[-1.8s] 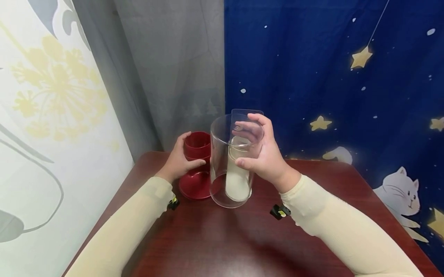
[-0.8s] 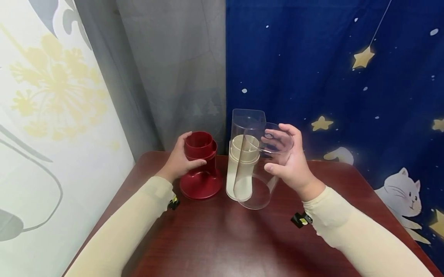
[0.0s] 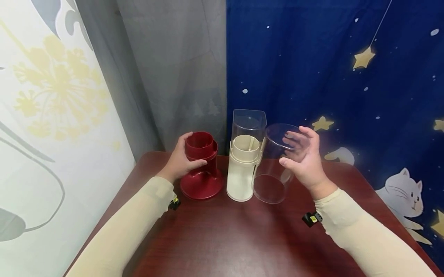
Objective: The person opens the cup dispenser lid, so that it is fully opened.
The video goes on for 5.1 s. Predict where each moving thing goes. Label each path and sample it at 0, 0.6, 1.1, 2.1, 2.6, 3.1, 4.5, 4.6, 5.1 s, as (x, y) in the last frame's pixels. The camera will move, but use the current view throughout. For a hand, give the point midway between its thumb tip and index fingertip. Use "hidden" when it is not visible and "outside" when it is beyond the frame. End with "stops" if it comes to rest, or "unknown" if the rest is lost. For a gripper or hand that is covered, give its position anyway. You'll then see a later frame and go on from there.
right hand: (286, 144) (289, 148) (286, 150) (282, 154) (282, 155) (286, 152) (287, 118) (285, 118) (272, 112)

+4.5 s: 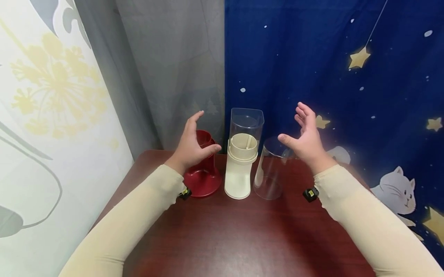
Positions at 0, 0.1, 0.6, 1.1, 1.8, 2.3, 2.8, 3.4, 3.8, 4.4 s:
left hand: (208, 128) (213, 130) (226, 137) (232, 142) stops
right hand: (284, 117) (281, 116) (269, 111) (252, 115) (244, 116) (244, 119) stops

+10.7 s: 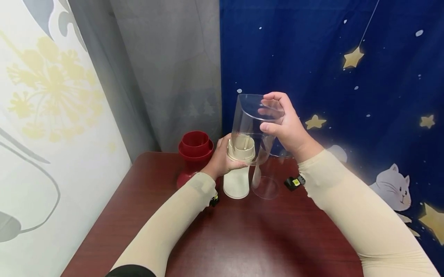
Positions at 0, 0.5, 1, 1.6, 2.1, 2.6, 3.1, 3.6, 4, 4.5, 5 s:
D-shaped clear dispenser lid: (255, 129) (262, 140) (269, 152) (284, 163) (294, 169) (305, 173) (309, 176) (312, 176) (311, 177) (305, 177) (304, 178)
right hand: (259, 112) (266, 123) (276, 135) (289, 146) (301, 153) (308, 159) (313, 162) (317, 162) (316, 163) (308, 162) (306, 165)

